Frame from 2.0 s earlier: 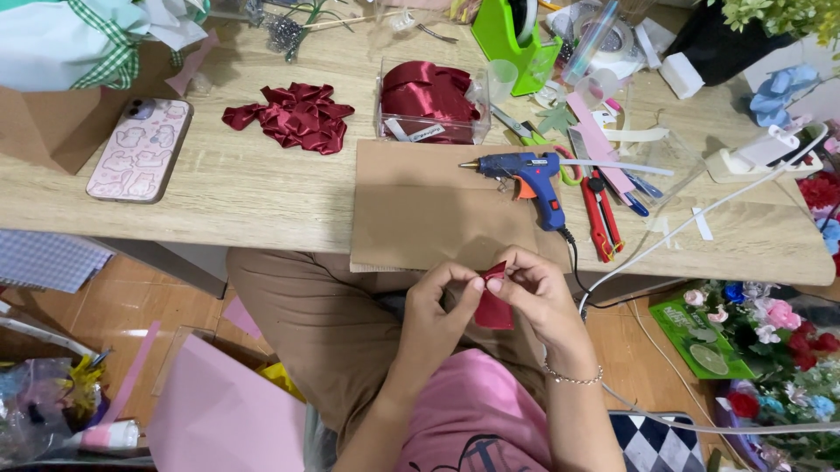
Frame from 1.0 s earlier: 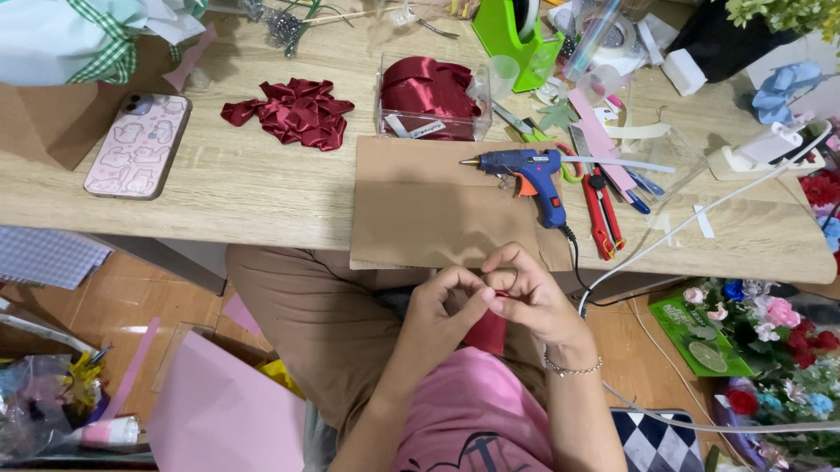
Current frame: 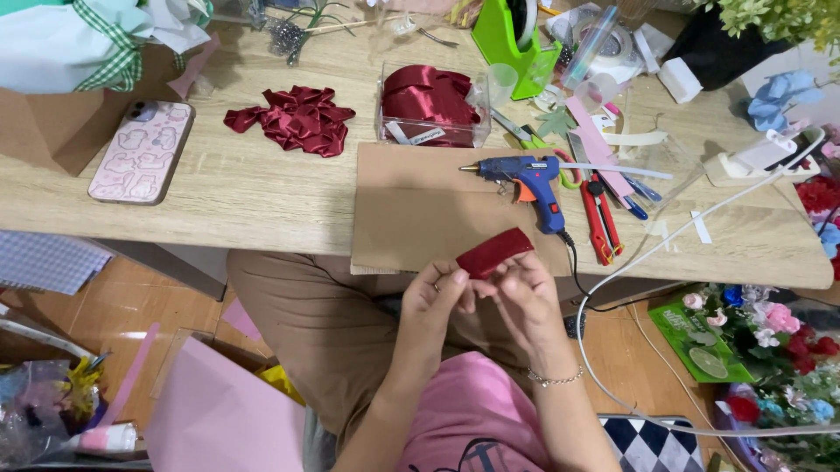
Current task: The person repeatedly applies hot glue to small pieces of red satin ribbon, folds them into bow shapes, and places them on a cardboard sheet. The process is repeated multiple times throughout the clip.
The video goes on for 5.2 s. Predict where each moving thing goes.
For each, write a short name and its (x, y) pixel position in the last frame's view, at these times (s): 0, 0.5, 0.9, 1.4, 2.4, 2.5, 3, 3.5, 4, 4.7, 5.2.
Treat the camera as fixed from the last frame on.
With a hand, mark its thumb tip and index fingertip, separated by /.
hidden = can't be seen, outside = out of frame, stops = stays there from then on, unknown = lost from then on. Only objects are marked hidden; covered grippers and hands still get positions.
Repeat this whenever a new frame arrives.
red satin ribbon piece: (495, 252) (481, 277) (478, 281) (483, 290) (493, 304) (492, 310) (500, 280) (285, 95) (348, 116) stops
left hand: (466, 273)/(472, 274) (479, 282)/(481, 283) (467, 276)/(481, 283) (481, 286)/(483, 293) (491, 294)/(490, 300) (488, 294)/(486, 301) (488, 291)/(488, 285) (304, 109)/(298, 107) (328, 76)/(325, 79) (425, 90)/(422, 92) (421, 84)/(416, 79)
right hand: (504, 285)/(498, 254) (489, 275)/(502, 275) (490, 272)/(485, 272) (488, 277)/(489, 261) (497, 285)/(488, 271) (489, 287)/(486, 278) (520, 254)/(516, 257) (556, 239)/(540, 249) (582, 233)/(575, 272) (568, 224)/(566, 222) (538, 201)/(553, 191)

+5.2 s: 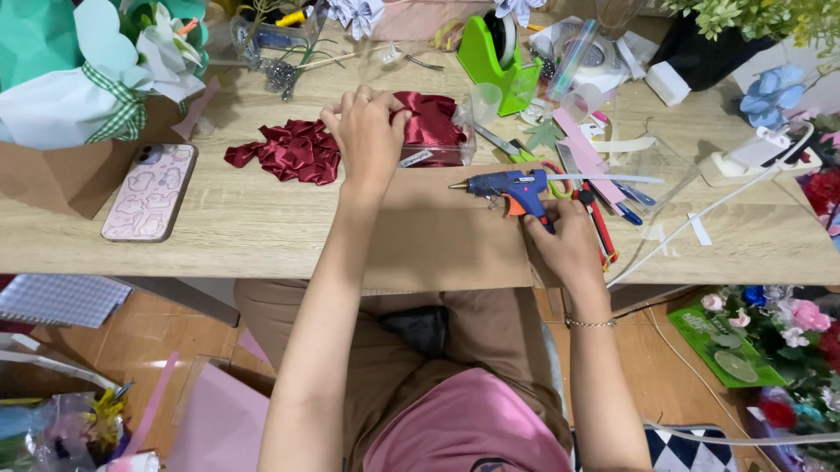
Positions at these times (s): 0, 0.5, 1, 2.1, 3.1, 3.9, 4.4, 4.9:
red satin ribbon piece: hidden (444, 253) (451, 271) (448, 270) stops
blue hot glue gun: (518, 191) (583, 184) (537, 247) (497, 252) (515, 254) (499, 314) (501, 316) (539, 313)
left hand: (404, 116)/(398, 112) (441, 229)/(443, 238) (431, 290)/(443, 274) (423, 295)/(442, 273) stops
right hand: (528, 221)/(543, 209) (575, 227)/(602, 208) (523, 268)/(524, 261) (503, 279)/(506, 273) (524, 283)/(533, 279) (505, 332)/(511, 337) (503, 327)/(508, 332) (531, 331)/(534, 339)

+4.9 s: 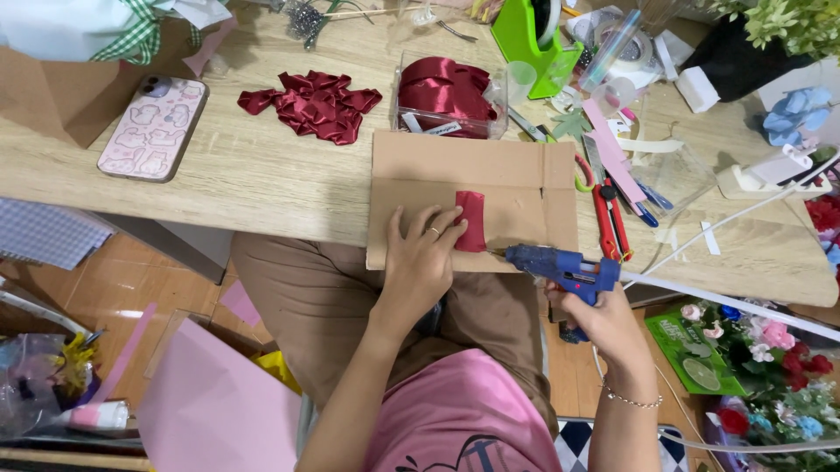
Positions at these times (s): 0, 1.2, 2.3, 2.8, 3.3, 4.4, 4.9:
red satin ribbon piece: (470, 222) (471, 222) (476, 227) (491, 232) (506, 282) (506, 294) (503, 317)
blue hot glue gun: (567, 271) (582, 212) (551, 184) stops
left hand: (442, 245)/(464, 229) (443, 247)/(466, 230) (448, 255)/(472, 236) (440, 251)/(463, 246) (496, 274)/(491, 267) (500, 278)/(500, 279) (504, 284)/(502, 290)
right hand: (550, 293)/(552, 300) (580, 231)/(599, 220) (495, 222)/(496, 217) (505, 230)/(507, 228) (515, 272)/(518, 267) (521, 272)/(510, 264) (533, 278)/(506, 288)

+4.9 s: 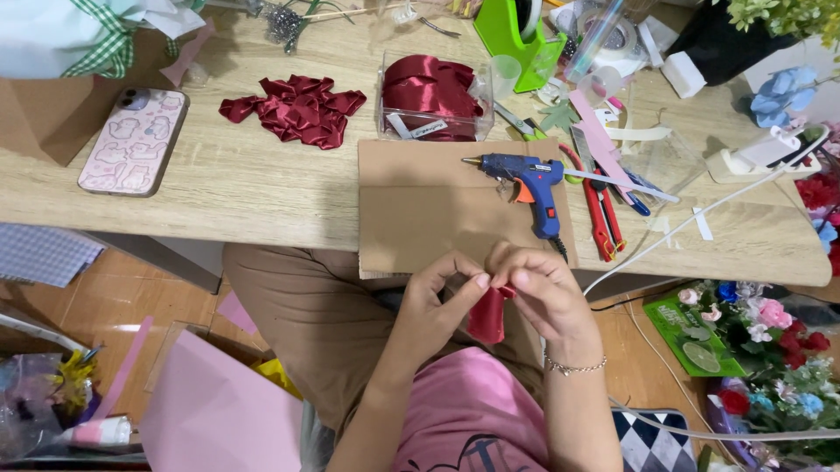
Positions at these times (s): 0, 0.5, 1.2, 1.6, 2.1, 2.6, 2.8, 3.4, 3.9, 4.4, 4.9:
red satin ribbon piece: (488, 312) (493, 319) (504, 317) (511, 269) (507, 245) (495, 255) (493, 257) (502, 268) (501, 283) (496, 280) (485, 269)
left hand: (487, 278)/(486, 284) (493, 289)/(491, 291) (499, 290)/(498, 294) (476, 265)/(482, 258) (496, 274)/(493, 260) (491, 265)/(493, 266) (496, 264)/(501, 263) (499, 270)/(501, 271) (493, 268)/(502, 276) (496, 272)/(492, 273) (490, 272)/(488, 266)
right hand: (517, 271)/(491, 282) (493, 293)/(493, 265) (520, 283)/(505, 260) (495, 274)/(488, 254) (514, 247)/(515, 243) (506, 246)/(518, 244) (503, 249)/(499, 250) (505, 258)/(508, 245) (510, 259)/(500, 264) (497, 264)/(491, 260) (503, 272)/(500, 266)

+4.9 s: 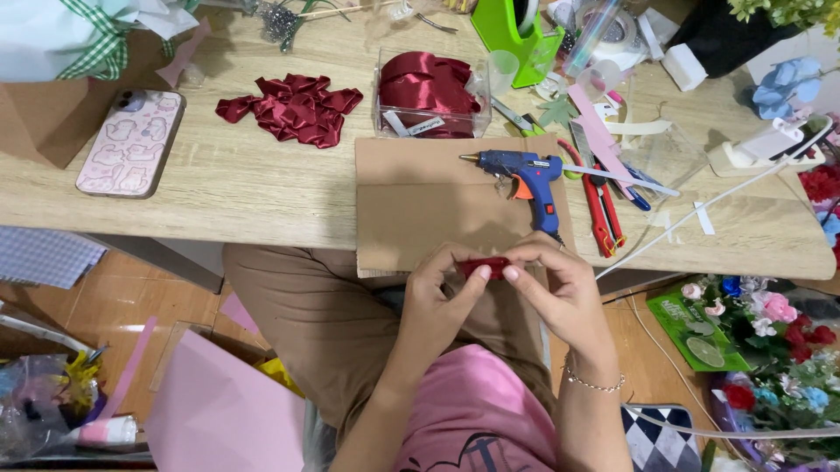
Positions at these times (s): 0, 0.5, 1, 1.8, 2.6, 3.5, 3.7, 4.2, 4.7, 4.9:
red satin ribbon piece: (483, 267) (497, 273) (506, 274) (464, 219) hidden hidden hidden hidden hidden hidden
blue hot glue gun: (529, 174) (529, 174) (529, 174) (529, 174) (529, 174) (525, 163) (528, 169) (560, 163) (588, 162) (590, 165)
left hand: (488, 270)/(487, 264) (504, 283)/(501, 268) (489, 272)/(493, 273) (445, 228)/(442, 225) (422, 103)/(425, 99) (419, 88)/(412, 79) (421, 65)/(421, 63) (406, 74)/(409, 64) (418, 67)/(415, 71) (410, 58)/(414, 61)
right hand: (502, 271)/(498, 264) (513, 263)/(508, 267) (532, 259)/(502, 268) (558, 265)/(546, 232) (566, 224)/(559, 216) (524, 201)/(545, 186) (539, 202)/(546, 189) (562, 212)/(578, 189) (575, 223)/(590, 196) (578, 226)/(593, 199)

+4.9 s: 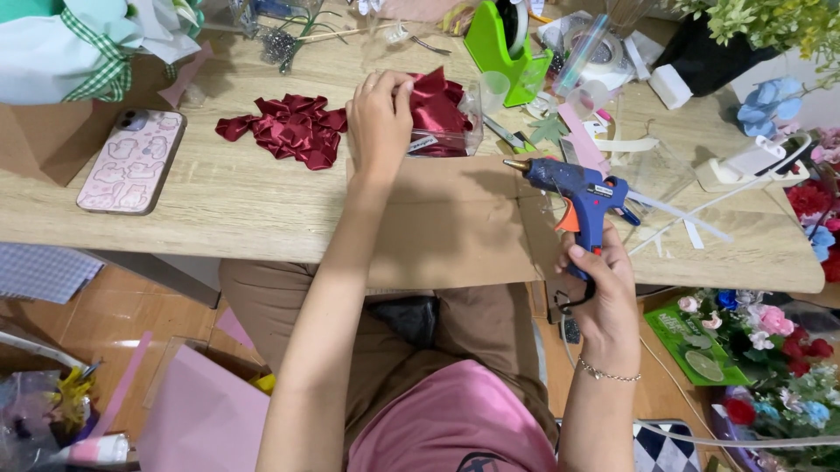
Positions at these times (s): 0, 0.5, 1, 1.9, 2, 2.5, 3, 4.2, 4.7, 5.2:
red satin ribbon piece: (428, 89) (465, 219) (463, 222) stops
blue hot glue gun: (581, 191) (597, 236) (535, 209) (506, 210) (506, 210) (507, 213) (525, 213) (524, 274) (536, 276) (544, 272)
left hand: (406, 85)/(409, 87) (445, 202)/(452, 191) (454, 251)/(462, 234) (461, 245)/(460, 236) (462, 244)/(460, 236) (453, 245)/(460, 236) (454, 246)/(458, 231) (442, 247)/(452, 228) stops
right hand: (571, 249)/(586, 222) (587, 263)/(580, 263) (519, 233)/(523, 232) (499, 235)/(505, 243) (498, 233)/(505, 243) (506, 230)/(515, 248) (524, 240)/(533, 252) (528, 302)/(537, 312) (537, 303)/(546, 315) (546, 299)/(550, 306)

